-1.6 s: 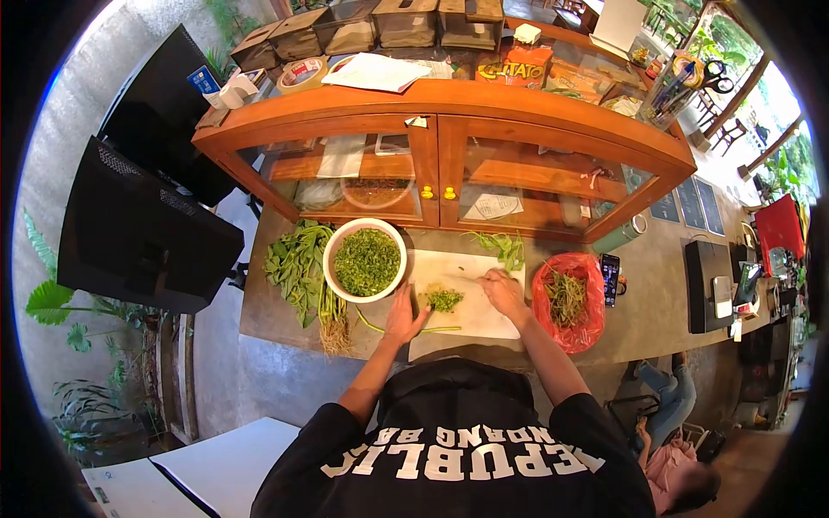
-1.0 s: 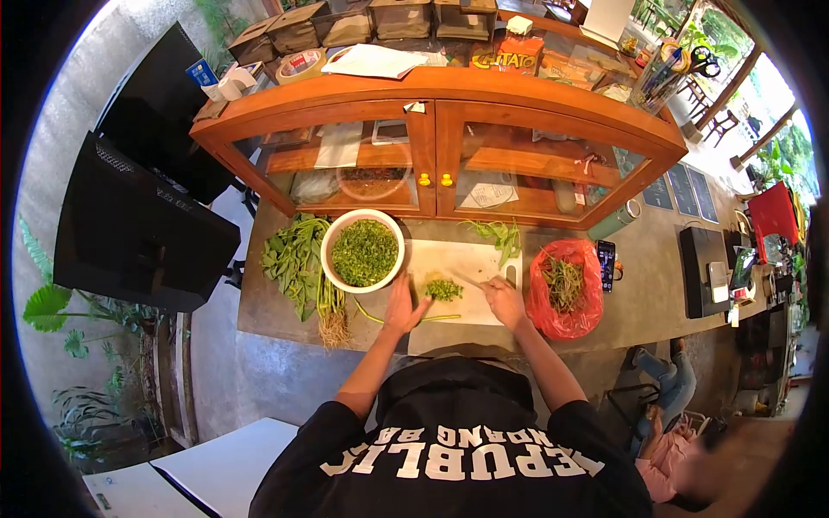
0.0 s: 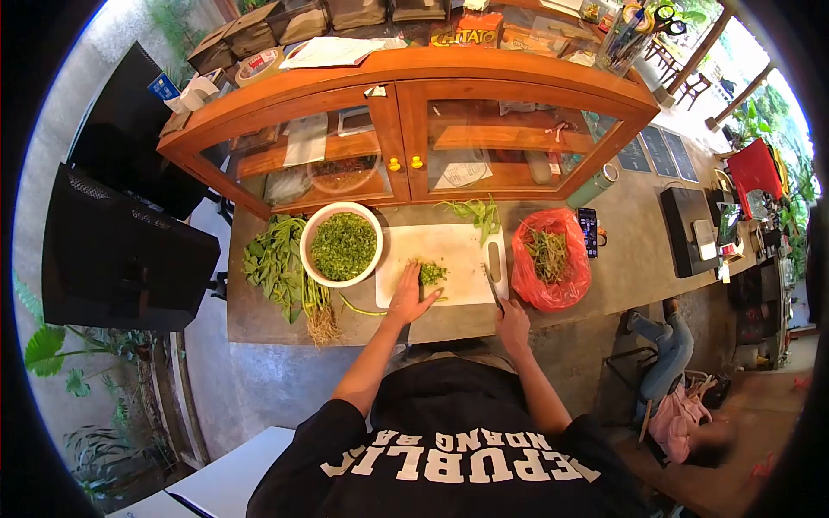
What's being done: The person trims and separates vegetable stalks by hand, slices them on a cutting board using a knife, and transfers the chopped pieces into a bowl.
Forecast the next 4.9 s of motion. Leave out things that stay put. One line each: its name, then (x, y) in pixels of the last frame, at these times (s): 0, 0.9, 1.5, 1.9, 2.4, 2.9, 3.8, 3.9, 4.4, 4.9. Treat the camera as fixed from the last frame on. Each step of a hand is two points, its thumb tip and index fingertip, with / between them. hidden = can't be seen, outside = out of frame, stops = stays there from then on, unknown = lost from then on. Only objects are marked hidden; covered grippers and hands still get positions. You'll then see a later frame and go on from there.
black kitchen knife: (495, 293) (447, 291) (440, 292) (446, 282) (429, 270) (368, 249) (372, 237) (374, 241) (388, 247) (450, 292)
small pile of chopped green stalks: (431, 273) (435, 274) (429, 270) (437, 260) (412, 244) (347, 240) hidden hidden hidden hidden
left hand: (438, 290)/(417, 261) (446, 287)/(424, 260) (456, 279)/(428, 257) (468, 273)/(435, 249) (448, 252)/(409, 231) (369, 240)/(337, 227) (340, 244)/(340, 225) (338, 244)/(341, 226) (359, 237)/(356, 235) (421, 301)/(420, 297)
right hand: (500, 307)/(501, 298) (451, 302)/(450, 295) (438, 297)/(437, 294) (448, 291)/(442, 288) (432, 280)/(427, 274) (375, 254)/(376, 249) (384, 245)/(376, 233) (383, 249)/(378, 238) (400, 252)/(396, 244) (468, 296)/(458, 289)

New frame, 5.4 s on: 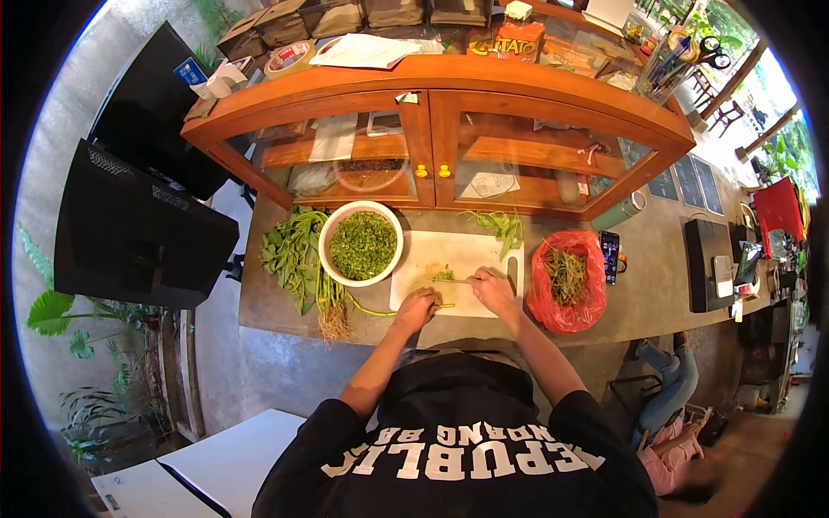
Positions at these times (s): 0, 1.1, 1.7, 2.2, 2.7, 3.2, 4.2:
black kitchen knife: (464, 281) (457, 289) (463, 289) (445, 300) (435, 296) (395, 270) (391, 264)
left hand: (435, 304)/(437, 301) (460, 295)/(445, 262) (458, 291)/(440, 259) (463, 284)/(448, 261) (452, 281)/(436, 254) (391, 252)/(367, 231) (375, 265)/(381, 241)
right hand: (477, 285)/(470, 278) (460, 306)/(462, 297) (462, 308)/(465, 295) (442, 305)/(443, 299) (431, 304)/(433, 297) (393, 273)/(393, 263) (392, 257)/(394, 252)

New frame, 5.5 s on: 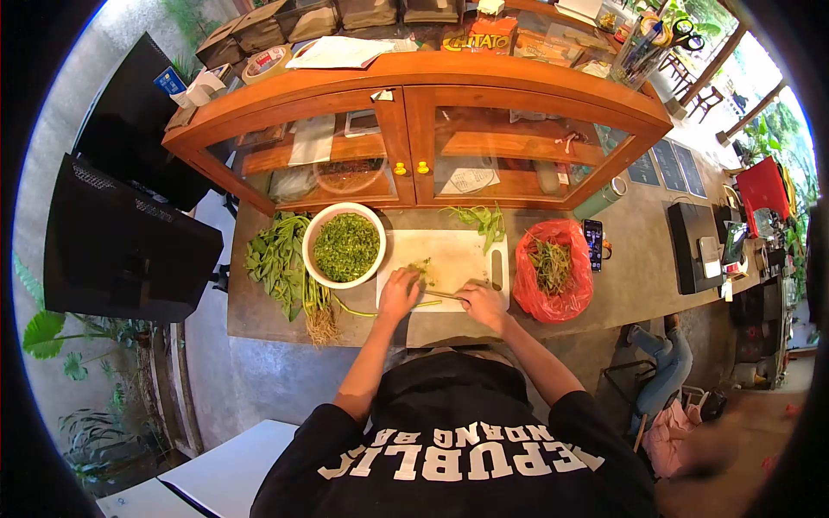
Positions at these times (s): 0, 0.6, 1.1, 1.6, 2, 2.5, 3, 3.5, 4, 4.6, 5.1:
black kitchen knife: (451, 297) (443, 264) (460, 260) (439, 278) (428, 293) (424, 288) (383, 267) (378, 267) (387, 259) (448, 285) (448, 264)
left hand: (416, 282)/(417, 271) (411, 278)/(406, 266) (426, 283)/(409, 260) (439, 281)/(413, 254) (440, 279)/(423, 256) (439, 277)/(417, 246) (367, 261)/(346, 239) (366, 263)/(351, 240) (344, 262)/(346, 240) (375, 260)/(374, 257) (414, 278)/(409, 262)
right hand: (464, 298)/(456, 293) (453, 262)/(445, 261) (470, 269)/(466, 258) (443, 292)/(443, 287) (431, 298)/(429, 295) (422, 292)/(421, 285) (383, 270)/(381, 256) (375, 260)/(375, 254) (398, 265)/(395, 254) (462, 290)/(456, 282) (458, 265)/(451, 261)

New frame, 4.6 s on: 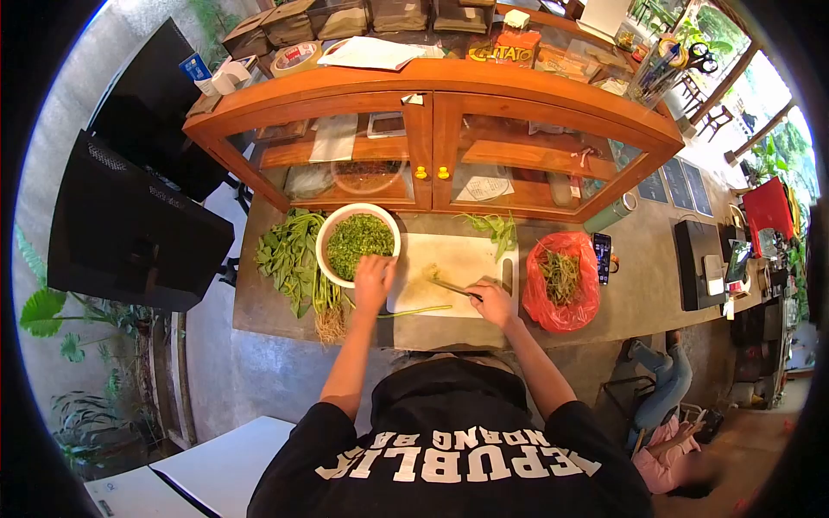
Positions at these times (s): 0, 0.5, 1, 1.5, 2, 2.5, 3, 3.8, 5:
black kitchen knife: (460, 290) (461, 270) (461, 276) (443, 293) (410, 261) (397, 263) (393, 263) (454, 294) (509, 272)
long green vegetable stalk: (394, 313) (394, 313) (394, 313) (394, 313) (394, 313) (394, 313) (394, 313) (386, 316) (444, 281)
left hand: (391, 261)/(389, 258) (426, 282)/(422, 266) (453, 278)/(431, 254) (456, 283)/(436, 256) (397, 257)/(374, 236) (360, 252)/(357, 240) (364, 263)/(362, 246) (433, 308)/(431, 294) (477, 260)/(478, 249)
right hand: (473, 295)/(468, 287) (470, 271)/(464, 267) (468, 286)/(465, 276) (445, 297)/(443, 286) (415, 270)/(413, 256) (405, 271)/(400, 258) (398, 268)/(398, 261) (457, 285)/(453, 289) (523, 292)/(517, 265)

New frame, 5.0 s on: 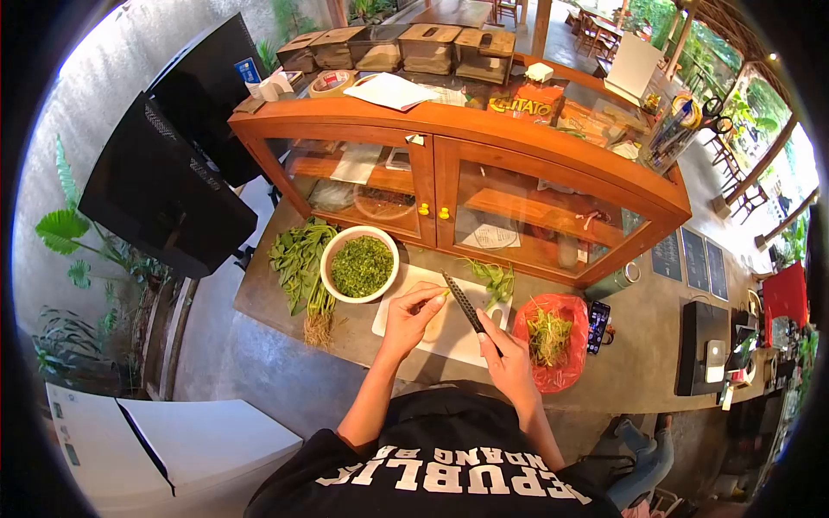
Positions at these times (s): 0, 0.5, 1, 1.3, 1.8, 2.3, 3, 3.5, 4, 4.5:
long green vegetable stalk: (417, 312) (426, 312) (436, 323) (434, 320) (435, 321) (443, 327) (441, 328) (457, 321) (459, 316) (462, 316)
left hand: (443, 297)/(448, 288) (450, 299)/(455, 294) (459, 315)/(463, 308) (457, 312)/(461, 306) (460, 307)/(464, 303) (461, 309)/(464, 310) (462, 301)/(466, 302) (468, 312)/(473, 310) stops

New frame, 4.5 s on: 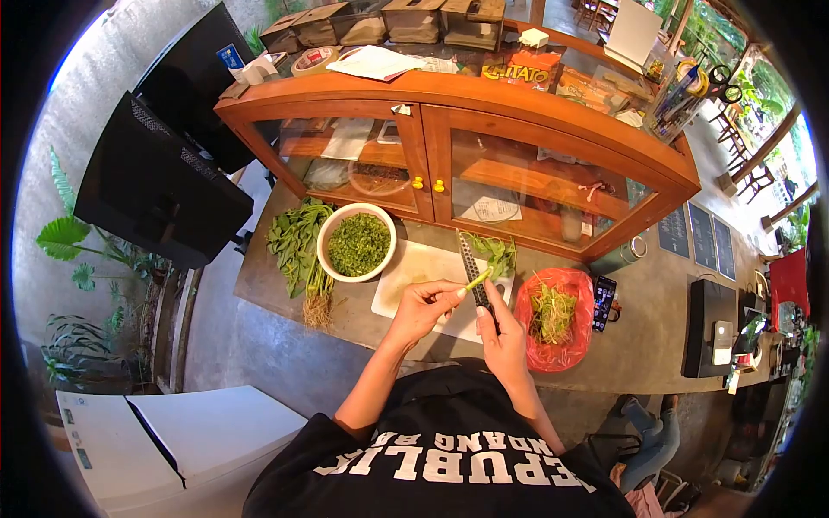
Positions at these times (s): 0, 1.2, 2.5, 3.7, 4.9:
long green vegetable stalk: (460, 293) (457, 283) (465, 278) (474, 286) (473, 271)
right hand: (478, 309)/(483, 281) (479, 317)/(478, 313) (477, 318)/(477, 317) (481, 310)/(481, 311) (482, 312)/(484, 308)

